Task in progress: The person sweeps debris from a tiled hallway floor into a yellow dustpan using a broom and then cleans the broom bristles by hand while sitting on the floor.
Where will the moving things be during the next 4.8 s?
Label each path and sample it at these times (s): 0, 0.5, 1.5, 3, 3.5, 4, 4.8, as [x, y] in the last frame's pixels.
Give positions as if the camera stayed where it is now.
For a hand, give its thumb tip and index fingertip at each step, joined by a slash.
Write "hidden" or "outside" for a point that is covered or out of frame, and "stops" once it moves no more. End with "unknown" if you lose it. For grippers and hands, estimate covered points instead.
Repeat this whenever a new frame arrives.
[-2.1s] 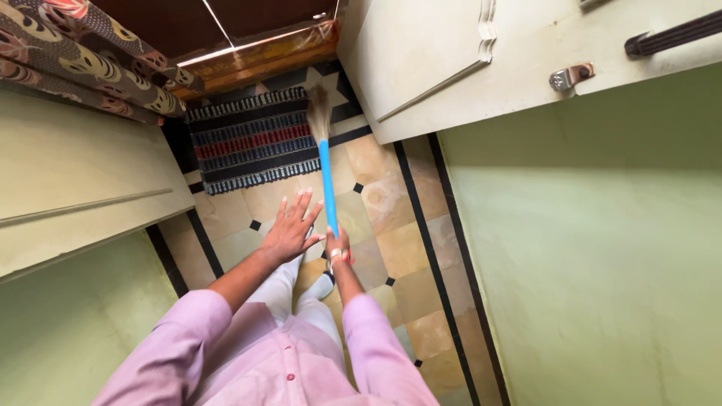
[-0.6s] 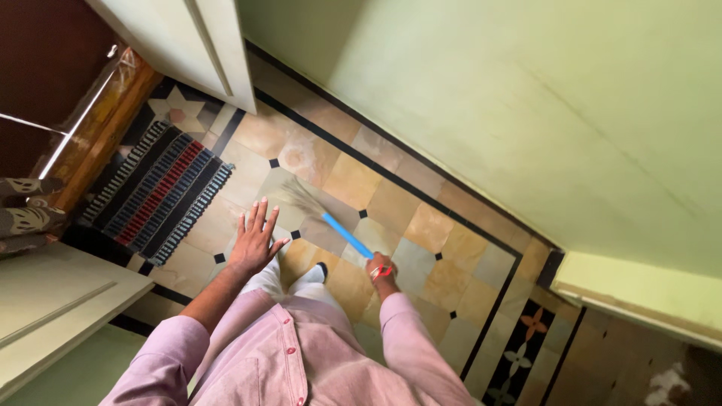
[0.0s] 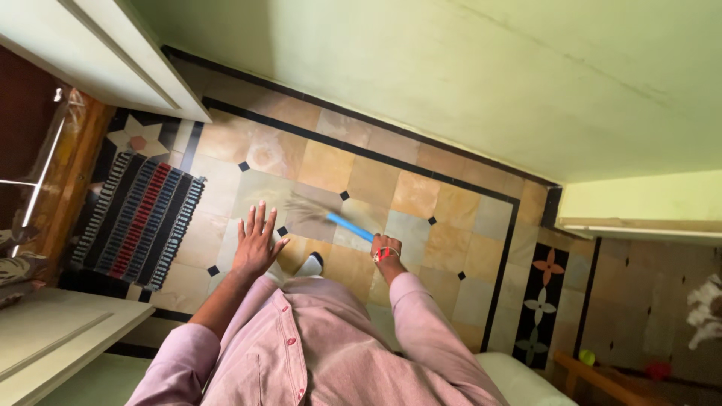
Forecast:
grass broom with blue handle: [337, 220] [348, 225] [362, 189] [471, 254] [440, 191] [431, 220] [384, 183]
left hand: [287, 240]/[272, 209] [307, 219]/[305, 186] [272, 206]/[273, 174] [391, 227]/[390, 198] [392, 227]/[386, 199] [387, 216]/[385, 186] [344, 204]/[339, 175]
right hand: [376, 240]/[377, 238] [363, 282]/[373, 279] [343, 224]/[344, 222] [469, 270]/[464, 269] [442, 223]/[441, 222] [412, 243]/[421, 238] [382, 230]/[387, 220]

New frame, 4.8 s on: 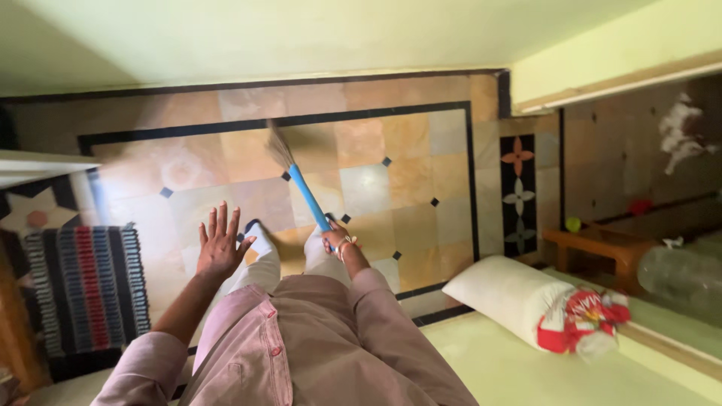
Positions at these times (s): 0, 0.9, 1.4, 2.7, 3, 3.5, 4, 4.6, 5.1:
grass broom with blue handle: [299, 180] [453, 224] [409, 125] [298, 130] [336, 144] [294, 157] [304, 166] [381, 155] [504, 190]
left hand: [254, 238]/[235, 208] [347, 203]/[331, 176] [350, 193]/[330, 168] [265, 212]/[238, 193] [256, 205]/[230, 188] [257, 209]/[230, 193] [261, 210]/[241, 204] [318, 189]/[299, 173] [398, 173]/[380, 159]
right hand: [317, 233]/[320, 218] [435, 219]/[440, 223] [403, 177]/[408, 165] [329, 180]/[329, 159] [349, 212]/[354, 194] [294, 198]/[296, 191] [306, 220]/[310, 203] [388, 208]/[391, 206] [500, 188]/[493, 191]

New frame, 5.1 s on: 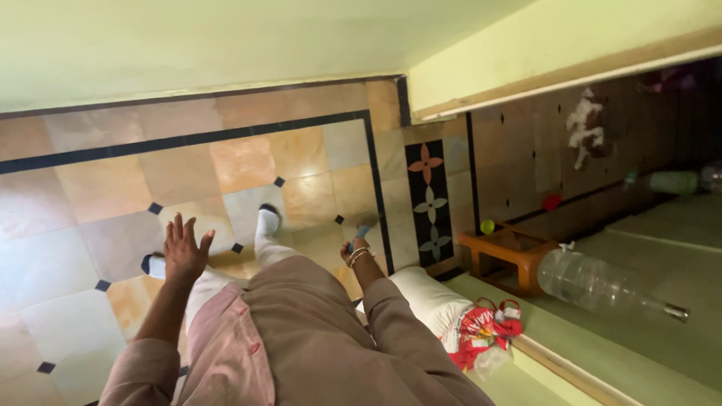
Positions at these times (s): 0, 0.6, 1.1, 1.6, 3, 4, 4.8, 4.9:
grass broom with blue handle: [361, 232] [392, 172] [346, 118] [251, 148] [137, 191] [150, 212] [287, 360] [288, 356]
left hand: [213, 234]/[192, 218] [220, 233]/[199, 217] [208, 239]/[184, 224] [180, 249]/[155, 235] [83, 299]/[50, 295] [167, 282]/[137, 286] [246, 376]/[223, 387] [262, 384]/[241, 396]
right hand: [357, 230]/[349, 234] [383, 167]/[381, 171] [339, 157]/[343, 148] [258, 205]/[264, 182] [158, 237]/[158, 227] [222, 234]/[221, 226] [285, 319]/[273, 319] [295, 322]/[284, 320]

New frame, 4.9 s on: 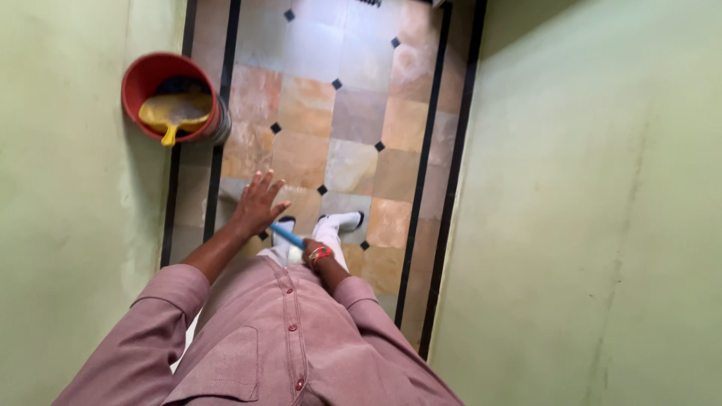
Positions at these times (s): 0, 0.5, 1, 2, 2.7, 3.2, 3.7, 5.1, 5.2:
grass broom with blue handle: [274, 227] [383, 212] [366, 286] [435, 374] [285, 342] [342, 293] [216, 335] [403, 393] [400, 384]
left hand: [288, 206]/[281, 182] [277, 238]/[272, 213] [317, 281]/[314, 257] [321, 324]/[315, 300] [279, 329]/[266, 306] [235, 314]/[222, 290] [222, 316]/[210, 292] [326, 397]/[326, 372] [326, 395]/[327, 370]
right hand: [312, 247]/[311, 235] [374, 251]/[379, 256] [388, 340]/[391, 338] outside [337, 360]/[341, 349] [351, 344]/[358, 339] [266, 345]/[266, 333] outside outside

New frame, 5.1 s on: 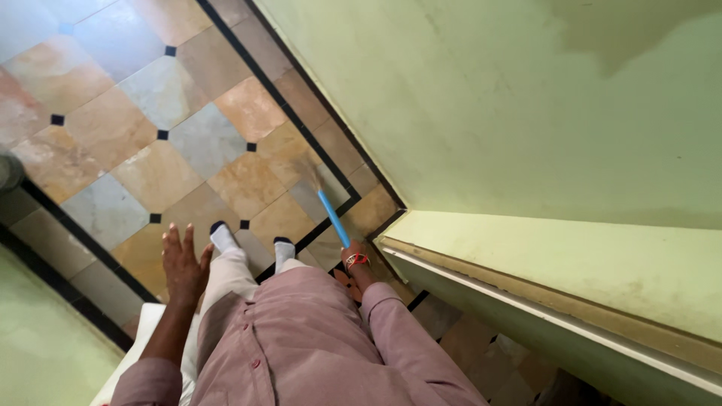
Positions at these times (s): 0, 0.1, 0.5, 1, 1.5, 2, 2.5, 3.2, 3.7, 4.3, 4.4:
grass broom with blue handle: [325, 200] [312, 193] [272, 224] [363, 236] [348, 185] [341, 198] [341, 207] [344, 202] [301, 209] [302, 202] [291, 209]
left hand: [212, 246]/[189, 225] [212, 245]/[188, 223] [188, 250]/[161, 231] [191, 251]/[164, 234] [191, 261]/[165, 241] [202, 247]/[178, 227] [211, 250]/[185, 231] [209, 258]/[182, 241] [215, 253]/[190, 233] [198, 252]/[168, 235] [194, 250]/[164, 234]
right hand: [339, 245]/[347, 240] [329, 247]/[338, 240] [313, 252]/[319, 247] [342, 255]/[340, 262] [331, 209]/[336, 212] [332, 259]/[344, 246] [316, 229]/[319, 230] [313, 238]/[318, 239] [288, 223]/[291, 224] [279, 230]/[283, 234] [272, 224]/[275, 229]

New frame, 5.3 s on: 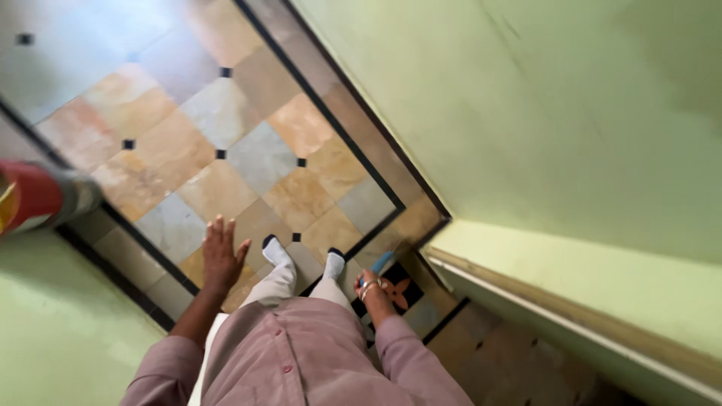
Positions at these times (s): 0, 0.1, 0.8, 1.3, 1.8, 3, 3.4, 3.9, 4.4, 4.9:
grass broom with blue handle: [385, 259] [380, 266] [400, 236] [421, 206] [365, 169] [323, 151] [318, 160] [339, 217] [320, 166] [266, 222]
left hand: [249, 242]/[231, 220] [252, 240]/[235, 216] [234, 258]/[214, 236] [246, 308]/[223, 293] [267, 285]/[244, 268] [263, 169]/[246, 160] [257, 188]/[237, 180] [248, 200]/[226, 197] [252, 198]/[231, 193] [253, 196]/[232, 191]
right hand: [360, 264]/[361, 267] [360, 264]/[361, 267] [368, 268]/[374, 268] [404, 219]/[407, 224] [358, 228]/[362, 226] [323, 228]/[330, 212] [345, 204]/[351, 202] [374, 220]/[381, 217] [355, 189]/[365, 189] [302, 213]/[301, 204]

